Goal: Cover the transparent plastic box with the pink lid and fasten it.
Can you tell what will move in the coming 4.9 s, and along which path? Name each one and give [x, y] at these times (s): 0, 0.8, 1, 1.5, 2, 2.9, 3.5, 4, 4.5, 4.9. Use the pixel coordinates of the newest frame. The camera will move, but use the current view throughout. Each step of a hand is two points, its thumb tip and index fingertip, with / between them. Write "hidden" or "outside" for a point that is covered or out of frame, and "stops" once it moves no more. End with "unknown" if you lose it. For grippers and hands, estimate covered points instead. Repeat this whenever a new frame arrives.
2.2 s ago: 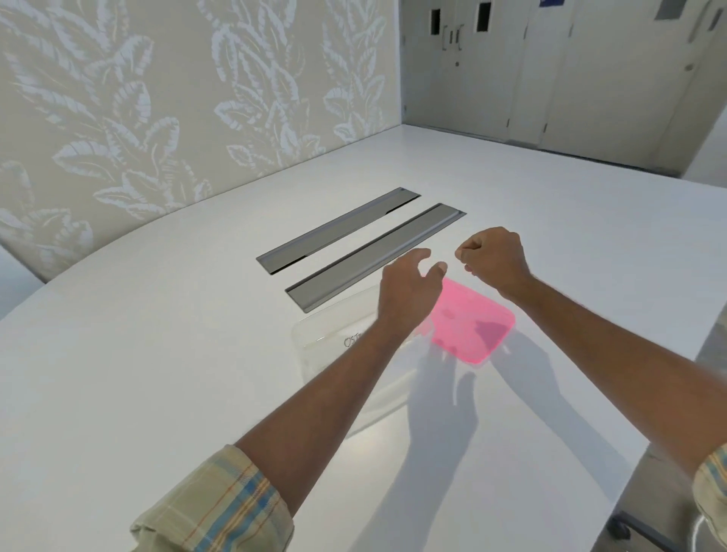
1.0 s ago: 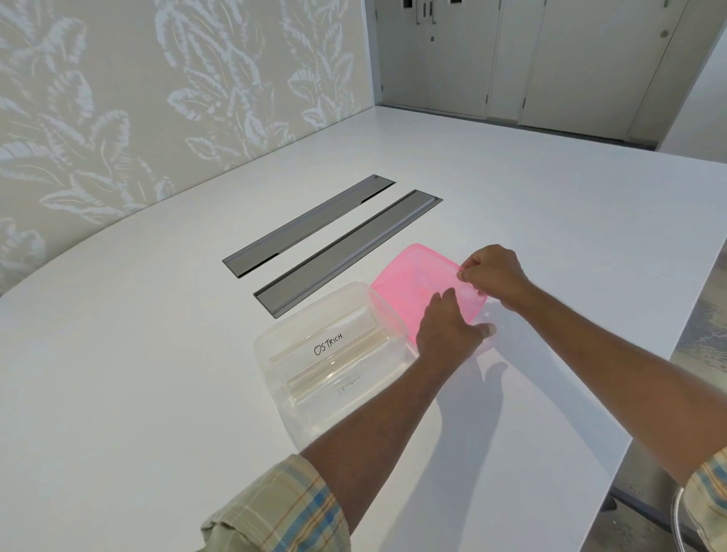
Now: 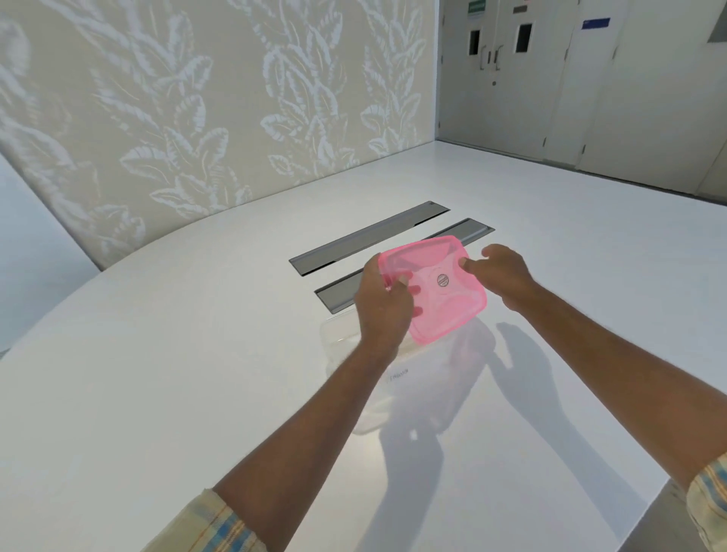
pink plastic lid: [433, 288] [385, 328] [386, 331] [385, 332] stops
left hand: [394, 283]/[394, 260] [327, 323]/[320, 343] [330, 325]/[326, 344] [326, 331]/[327, 314] [329, 332]/[328, 322] [329, 331]/[322, 347] [330, 331]/[323, 322] stops
right hand: [461, 258]/[475, 260] [433, 303]/[444, 310] [436, 306]/[447, 313] [443, 307]/[444, 319] [436, 296]/[445, 323] [442, 303]/[451, 328] [445, 306]/[453, 332] [409, 284]/[419, 298] [417, 286]/[442, 316] [425, 294]/[449, 330]

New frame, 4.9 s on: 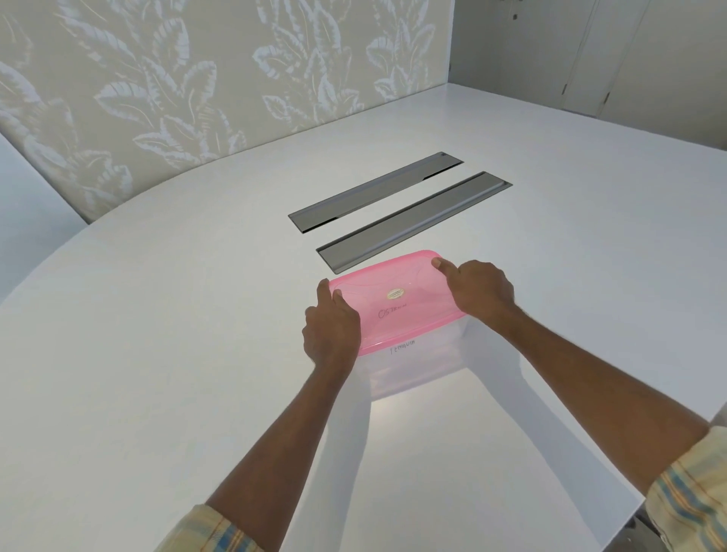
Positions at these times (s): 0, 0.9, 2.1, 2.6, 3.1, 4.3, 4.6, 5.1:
left hand: [334, 293]/[324, 281] [334, 294]/[325, 282] [334, 293]/[324, 281] [330, 292]/[325, 287] [336, 294]/[327, 297] [329, 280]/[327, 277] [331, 278]/[333, 280] [334, 279]/[328, 285]
right hand: [439, 254]/[463, 294] [455, 294]/[467, 311] [446, 255]/[460, 299] [464, 293]/[482, 303] [465, 297]/[474, 308] [444, 249]/[459, 270] [421, 235]/[442, 253] [427, 243]/[443, 264]

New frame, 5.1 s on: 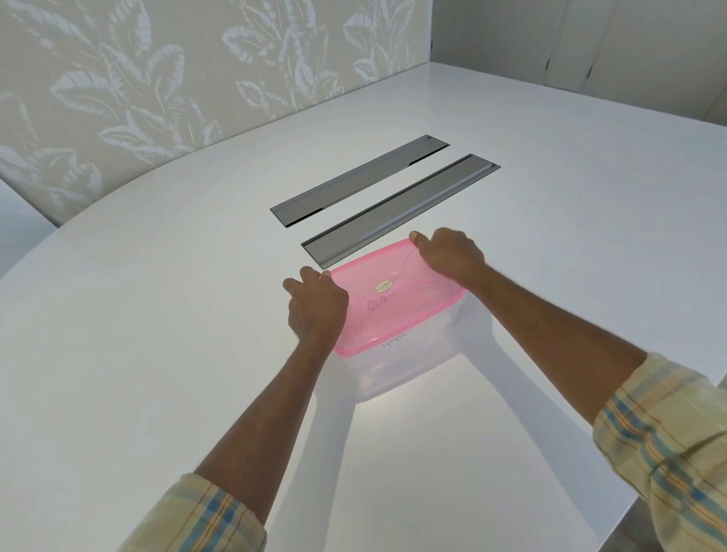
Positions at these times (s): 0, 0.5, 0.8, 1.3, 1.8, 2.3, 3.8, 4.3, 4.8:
pink plastic lid: [386, 295] [386, 294] [386, 294] [386, 295] [386, 294] [385, 294] [372, 273] [346, 216] [371, 249]
left hand: [321, 276]/[315, 283] [319, 276]/[315, 281] [320, 275]/[314, 283] [321, 276]/[314, 284] [358, 267]/[338, 256] [444, 274]/[447, 248] [328, 238]/[328, 258] [310, 235]/[316, 228] [282, 242]/[286, 248]
right hand: [416, 233]/[433, 254] [437, 246]/[456, 278] [438, 247]/[458, 289] [453, 257]/[468, 305] [451, 259]/[465, 304] [452, 269]/[457, 300] [448, 233]/[448, 251] [409, 206]/[390, 221] [426, 214]/[423, 213]

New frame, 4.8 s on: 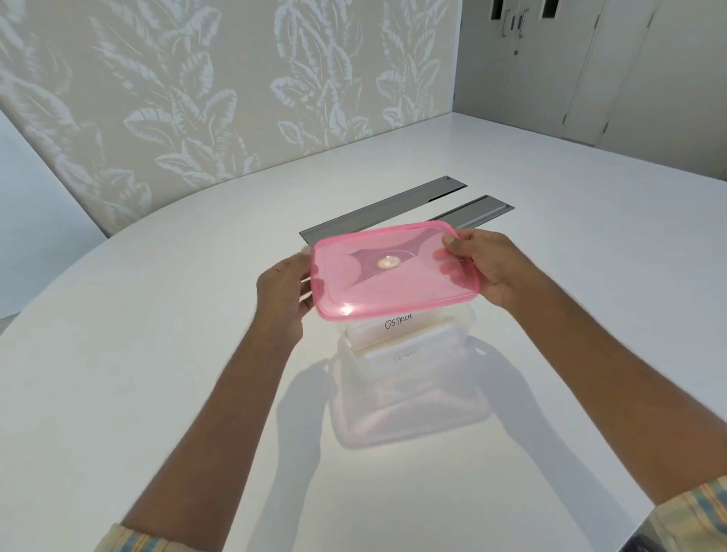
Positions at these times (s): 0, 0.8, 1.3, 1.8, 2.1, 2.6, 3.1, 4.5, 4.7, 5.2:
pink plastic lid: [393, 270] [401, 312] [401, 312] [402, 315] [402, 316] [403, 318] [403, 317] [404, 321] stops
left hand: [317, 257]/[318, 263] [334, 307]/[334, 302] [330, 301]/[342, 298] [331, 310]/[336, 300] [329, 306]/[336, 301] [332, 308]/[338, 302] [334, 311]/[339, 304] [333, 317]/[336, 308] stops
right hand: [443, 242]/[441, 242] [444, 273]/[444, 285] [445, 270]/[444, 279] [439, 266]/[438, 277] [441, 267]/[440, 276] [433, 252]/[439, 282] [411, 250]/[435, 276] [437, 277]/[469, 317] [442, 279]/[472, 320] [458, 290]/[476, 339]

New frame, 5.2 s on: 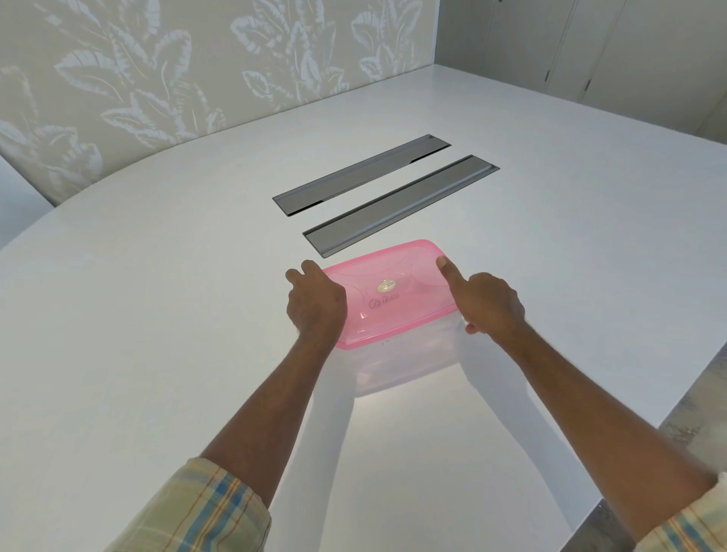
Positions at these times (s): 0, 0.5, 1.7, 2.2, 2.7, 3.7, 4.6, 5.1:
left hand: [314, 289]/[313, 281] [318, 283]/[315, 277] [408, 301]/[391, 252] [409, 301]/[390, 253] [463, 327]/[454, 259] [451, 328]/[463, 279] [343, 255]/[345, 268] [341, 257]/[344, 271]
right hand: [445, 256]/[463, 306] [459, 268]/[472, 309] [433, 236]/[451, 280] [451, 254]/[459, 289] [459, 280]/[467, 308] [463, 295]/[462, 312] [404, 222]/[427, 247] [401, 233]/[415, 249]

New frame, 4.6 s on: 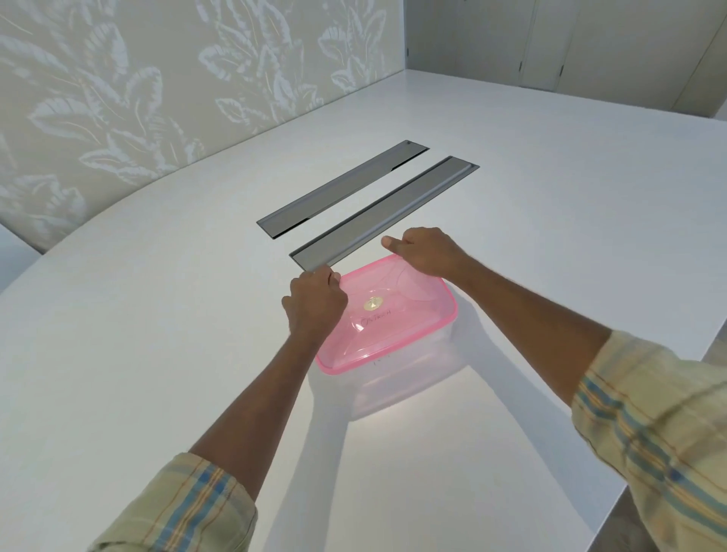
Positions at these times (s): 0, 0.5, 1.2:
left hand: [328, 276]/[331, 288] [326, 277]/[331, 291] [297, 274]/[293, 296]

